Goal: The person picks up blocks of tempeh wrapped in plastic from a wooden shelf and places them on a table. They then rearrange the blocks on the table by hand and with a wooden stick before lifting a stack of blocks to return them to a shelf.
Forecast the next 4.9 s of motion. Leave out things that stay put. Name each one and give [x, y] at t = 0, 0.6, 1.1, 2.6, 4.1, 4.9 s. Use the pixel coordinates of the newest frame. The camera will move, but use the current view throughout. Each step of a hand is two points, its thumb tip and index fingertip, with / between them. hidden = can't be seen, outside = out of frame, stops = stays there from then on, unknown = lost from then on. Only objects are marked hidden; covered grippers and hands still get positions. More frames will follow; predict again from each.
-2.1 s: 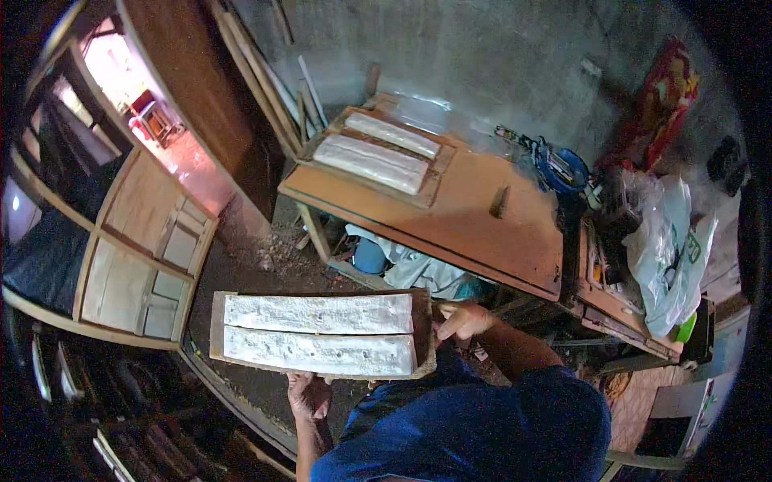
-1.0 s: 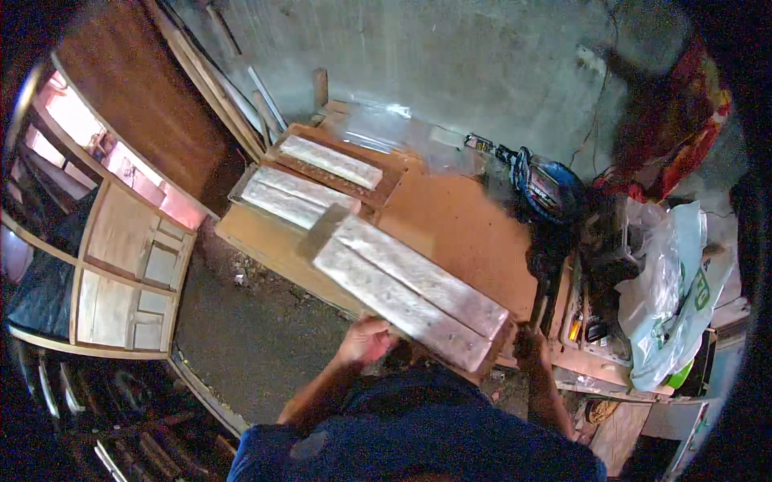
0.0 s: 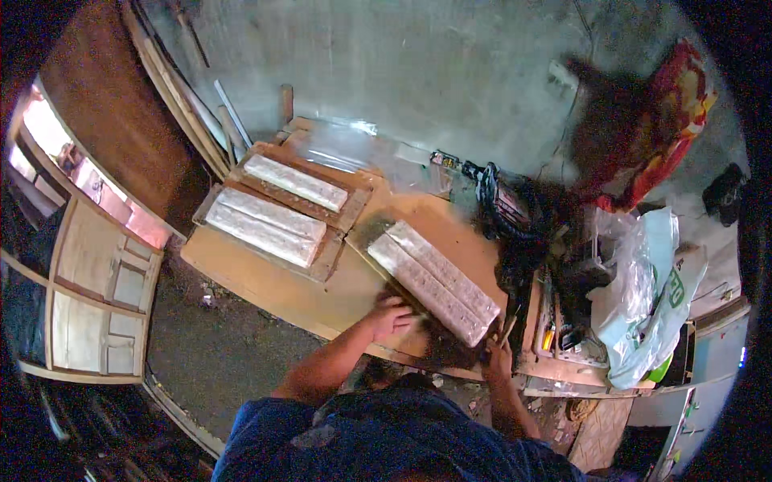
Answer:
wooden board with two wrapped tempeh blocks: [432, 284] [440, 247] stops
short wooden stick: [507, 333] [524, 272] [484, 259] hidden hidden hidden
left hand: [407, 307]/[406, 301] [343, 353]/[348, 337] [321, 369]/[325, 355] [322, 447]/[317, 441] [276, 480]/[278, 477] outside
right hand: [492, 341]/[498, 331] [506, 282]/[510, 279] [488, 269]/[492, 258] [261, 336]/[252, 326] unknown

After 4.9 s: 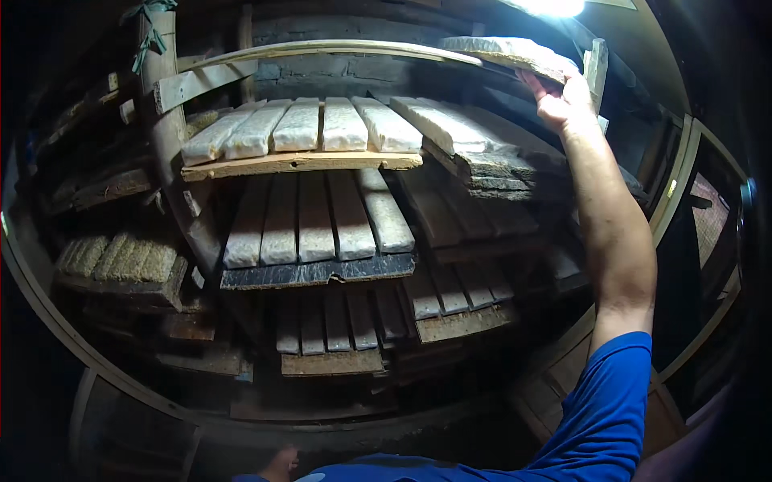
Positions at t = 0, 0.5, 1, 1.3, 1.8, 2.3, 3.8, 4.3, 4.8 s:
wooden board with two wrapped tempeh blocks: [509, 57] [567, 85] [709, 259] [659, 430] outside outside hidden hidden hidden
left hand: [298, 447]/[298, 448] [303, 452]/[305, 455] [320, 456]/[320, 455] [399, 457]/[403, 446] outside outside unknown
right hand: [553, 59]/[548, 53] [646, 128]/[622, 105] unknown

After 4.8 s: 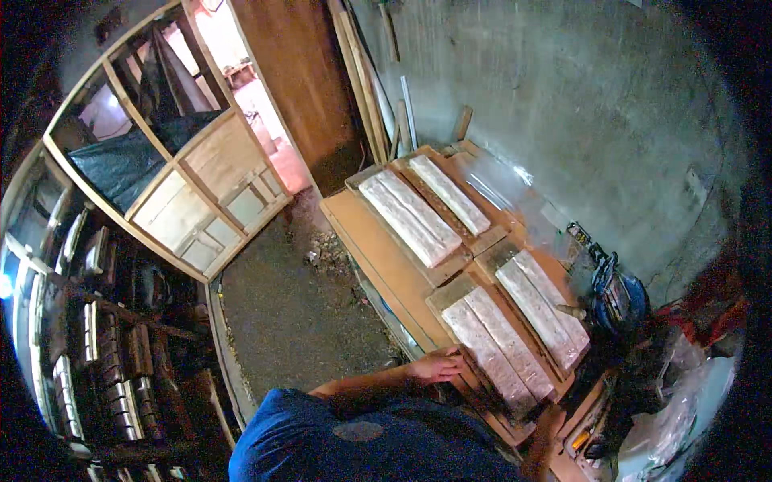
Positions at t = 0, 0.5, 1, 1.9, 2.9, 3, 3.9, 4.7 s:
short wooden stick: [569, 311] [569, 311] [577, 314] [509, 355] [531, 403] [534, 405] [553, 425] [514, 341]
left hand: [455, 361]/[458, 349] [454, 364]/[458, 352] [446, 370]/[453, 353] [455, 375]/[459, 346] [454, 376]/[462, 344] [456, 377]/[462, 343] [454, 377]/[464, 343] [460, 374]/[466, 346]
right hand: [554, 400]/[556, 394] [589, 358]/[610, 349] [588, 314]/[593, 311] [531, 362]/[539, 354] [552, 410]/[563, 406] [560, 410]/[567, 410] [565, 431]/[572, 429] [524, 358]/[535, 348]

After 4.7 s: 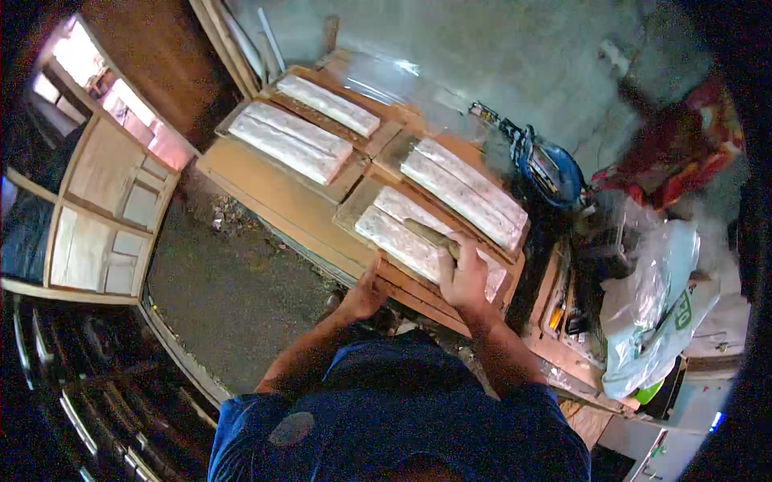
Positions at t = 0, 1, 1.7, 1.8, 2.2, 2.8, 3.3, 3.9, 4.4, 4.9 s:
short wooden stick: [431, 234] [490, 242] [499, 271] [512, 268] [520, 278] [526, 280] [464, 228] [448, 166] [499, 190] [515, 222]
right hand: [439, 250]/[449, 236] [480, 244]/[486, 235] [517, 279]/[523, 275] [520, 281]/[525, 277] [530, 293]/[536, 290] [533, 292]/[540, 288] [467, 237]/[475, 224] [462, 167]/[472, 161] [505, 199]/[512, 195] [532, 230]/[539, 227]

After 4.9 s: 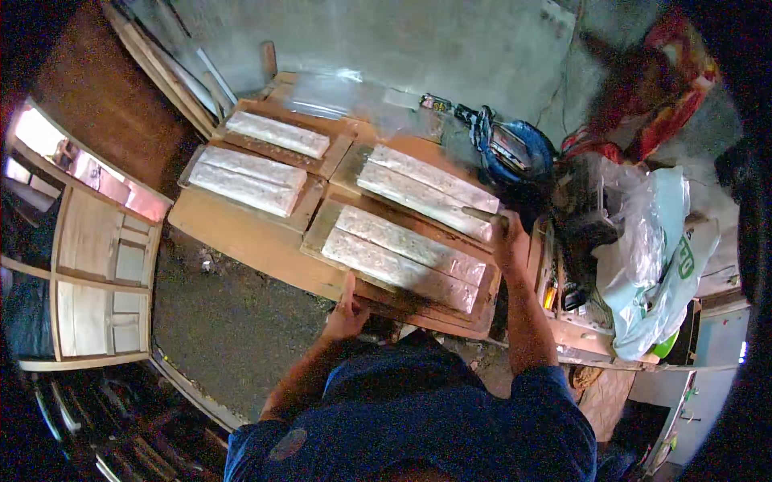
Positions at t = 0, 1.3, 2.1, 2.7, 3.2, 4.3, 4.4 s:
short wooden stick: [482, 214] [462, 187] [413, 154] [466, 183] [505, 198] [454, 174] [450, 170]
left hand: [366, 311]/[347, 276] [370, 306]/[350, 275] [374, 311]/[353, 276] [369, 310]/[350, 276] [367, 309]/[349, 275] [327, 339]/[305, 310] [320, 341]/[297, 315]
right hand: [502, 219]/[509, 214] [471, 198]/[478, 189] [420, 150]/[428, 143] [483, 179]/[489, 175] [511, 202]/[517, 199] [465, 175]/[471, 170] [463, 170]/[470, 165]

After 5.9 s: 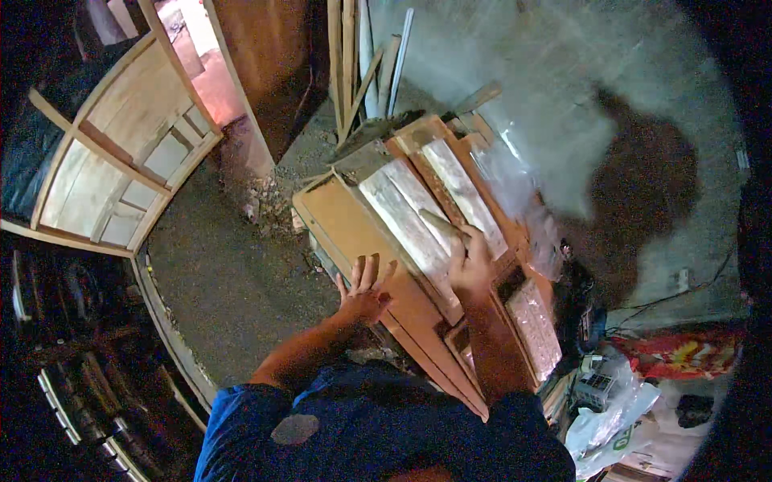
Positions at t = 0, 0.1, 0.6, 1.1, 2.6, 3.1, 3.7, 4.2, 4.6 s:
short wooden stick: [443, 225] [436, 220] [408, 182] [446, 212] hidden [498, 221] [482, 179] [466, 153] [499, 214]
left hand: [389, 298]/[392, 264] [388, 299]/[391, 265] [390, 304]/[389, 271] [387, 301]/[386, 268] [392, 275]/[378, 237] stops
right hand: [454, 240]/[460, 229] [453, 232]/[460, 220] [420, 197]/[427, 185] [464, 219]/[471, 213] [528, 293]/[531, 291] [509, 229]/[511, 228] [496, 184]/[504, 178] [475, 162]/[484, 157] [508, 222]/[509, 223]

